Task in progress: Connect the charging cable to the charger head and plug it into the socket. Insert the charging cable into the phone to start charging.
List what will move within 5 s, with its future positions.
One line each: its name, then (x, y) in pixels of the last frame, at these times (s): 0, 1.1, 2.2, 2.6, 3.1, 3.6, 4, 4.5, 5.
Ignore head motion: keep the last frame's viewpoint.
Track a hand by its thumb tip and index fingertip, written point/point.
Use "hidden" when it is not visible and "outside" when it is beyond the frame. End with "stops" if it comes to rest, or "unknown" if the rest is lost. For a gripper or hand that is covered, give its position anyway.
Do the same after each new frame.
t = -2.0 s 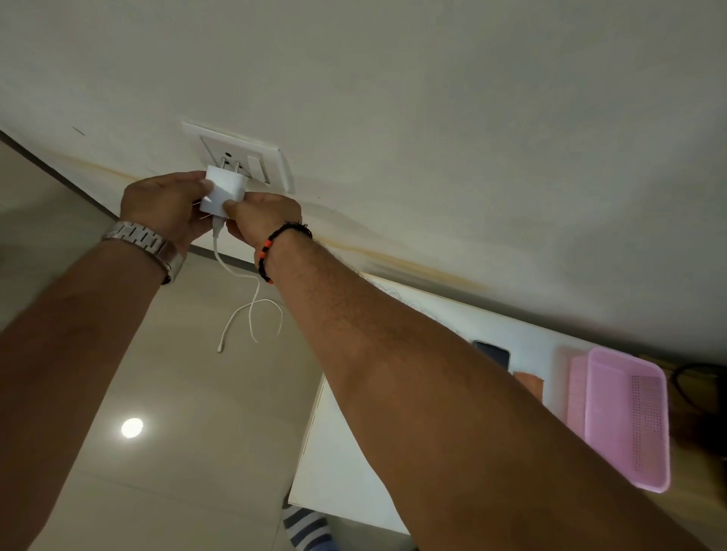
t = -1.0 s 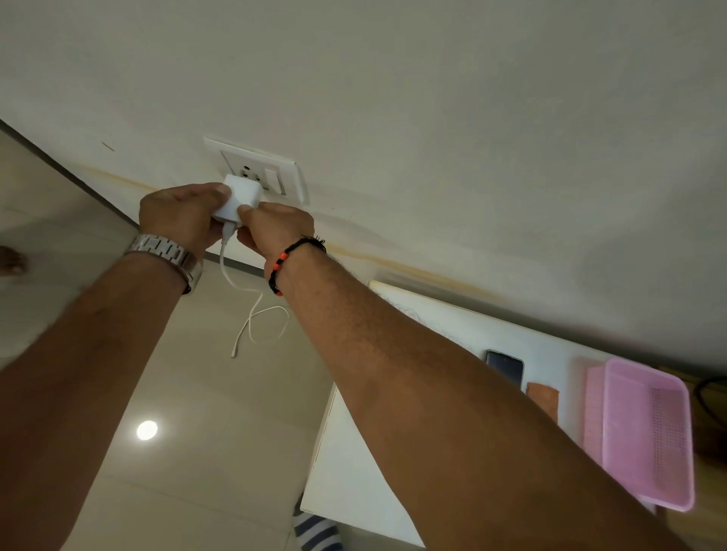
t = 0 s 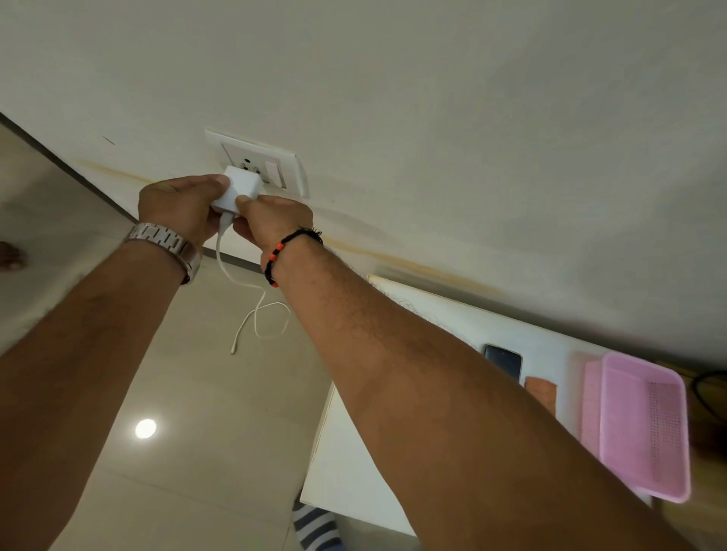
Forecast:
white charging cable: (259, 303) (259, 301) (301, 336) (286, 355) (356, 321) (348, 330) (369, 385) (349, 402) (351, 402)
black smartphone: (503, 364) (503, 364) (503, 364) (503, 364) (503, 364) (503, 364) (503, 364) (503, 364) (562, 426)
left hand: (225, 185)/(225, 180) (231, 187)/(230, 182) (300, 311)/(318, 330) (291, 325)/(314, 356) (349, 328)/(315, 297) (479, 314)/(484, 323) (490, 445)/(496, 465) (474, 401)/(467, 387) (510, 397)/(490, 408)
right hand: (237, 214)/(238, 211) (245, 212)/(245, 207) (349, 322)/(343, 331) (386, 308)/(384, 312) (467, 331)/(451, 323) (486, 365)/(460, 370) (549, 331)/(531, 334) (543, 425)/(528, 427) (548, 419)/(528, 418)

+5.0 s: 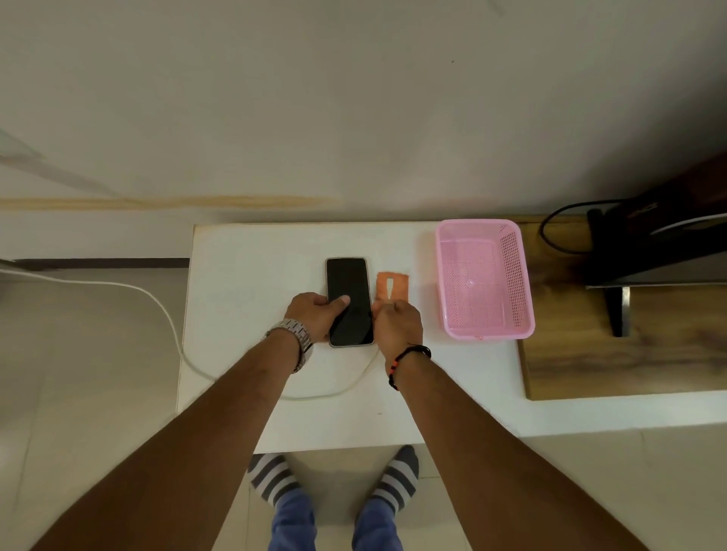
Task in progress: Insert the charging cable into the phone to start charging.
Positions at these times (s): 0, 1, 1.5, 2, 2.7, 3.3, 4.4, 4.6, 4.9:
white charging cable: (182, 352) (174, 337) (172, 333) (168, 323) (166, 330) (130, 356) stops
black smartphone: (349, 301) (274, 232) (274, 226) (280, 212) (282, 226) (299, 277) (303, 302) (302, 302) (278, 285)
left hand: (348, 296)/(338, 314) (276, 228)/(275, 234) (276, 222)/(275, 227) (283, 211)/(280, 206) (281, 225)/(280, 224) (288, 280)/(298, 280) (278, 308)/(287, 301) (273, 307)/(279, 296) (223, 273)/(228, 274)
right hand: (388, 305)/(375, 310) (307, 260)/(302, 287) (305, 264)/(301, 289) (313, 271)/(300, 291) (298, 293)/(290, 300) (315, 282)/(312, 274) (326, 310)/(325, 306) (321, 301)/(330, 287) (259, 274)/(264, 264)

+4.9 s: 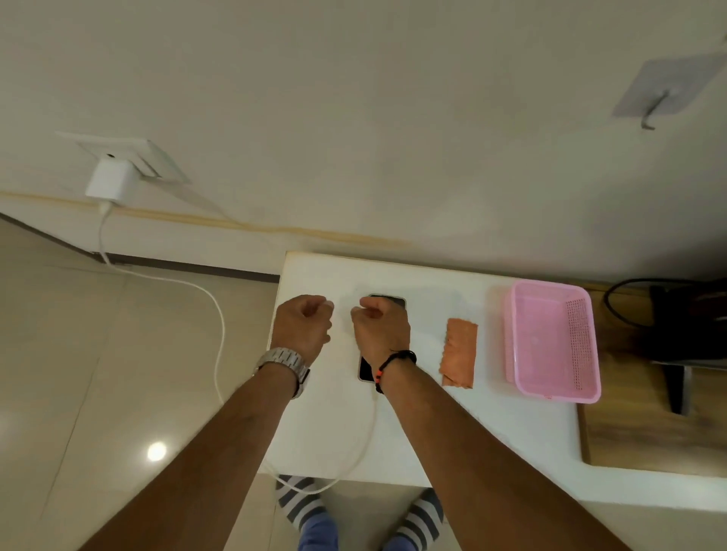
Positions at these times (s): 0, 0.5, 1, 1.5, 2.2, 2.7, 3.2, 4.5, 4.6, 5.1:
left hand: (326, 305)/(327, 305) (156, 220)/(167, 229) (93, 168)/(109, 197) (102, 171)/(116, 198) (99, 192)/(109, 193) (88, 173)/(99, 174) (63, 164)/(84, 166) (330, 340)/(340, 344) (337, 359)/(345, 364) (362, 425)/(365, 433)
right hand: (357, 310)/(360, 300) (191, 244)/(197, 240) (107, 215)/(107, 236) (106, 218)/(112, 226) (137, 215)/(164, 186) (135, 205)/(138, 190) (169, 253)/(183, 231) (383, 361)/(377, 348) (392, 375)/(387, 363) (397, 430)/(390, 442)

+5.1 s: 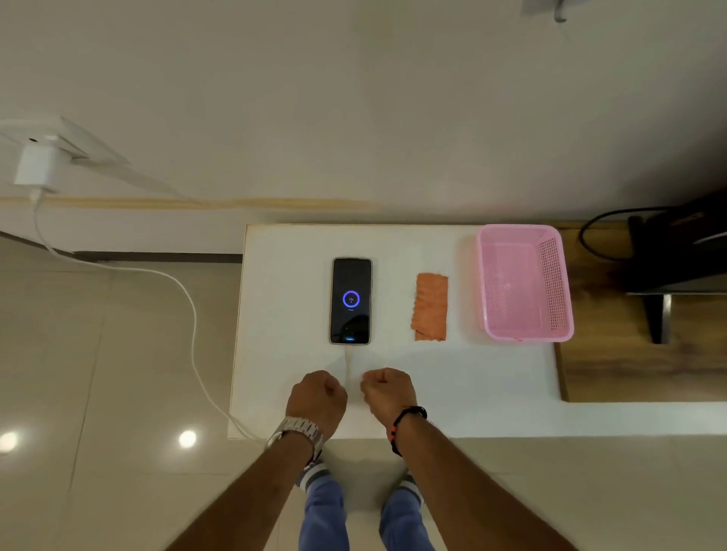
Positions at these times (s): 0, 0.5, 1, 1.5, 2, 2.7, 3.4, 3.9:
white charging cable: (193, 354) (192, 363) (204, 378) (211, 386) (208, 392) (210, 391) (213, 362) (213, 362)
left hand: (337, 385)/(339, 392) (344, 404)/(339, 416) (351, 442)/(341, 456) (347, 449)/(340, 437) (358, 443)/(351, 449) (361, 443)/(352, 458) (387, 373)/(373, 382) (432, 293)/(431, 278)
right hand: (370, 386)/(363, 398) (349, 391)/(347, 391) (350, 389)/(355, 387) (349, 388)/(355, 389) (349, 383)/(353, 388) (351, 384)/(355, 389) (398, 355)/(401, 364) (439, 323)/(453, 327)

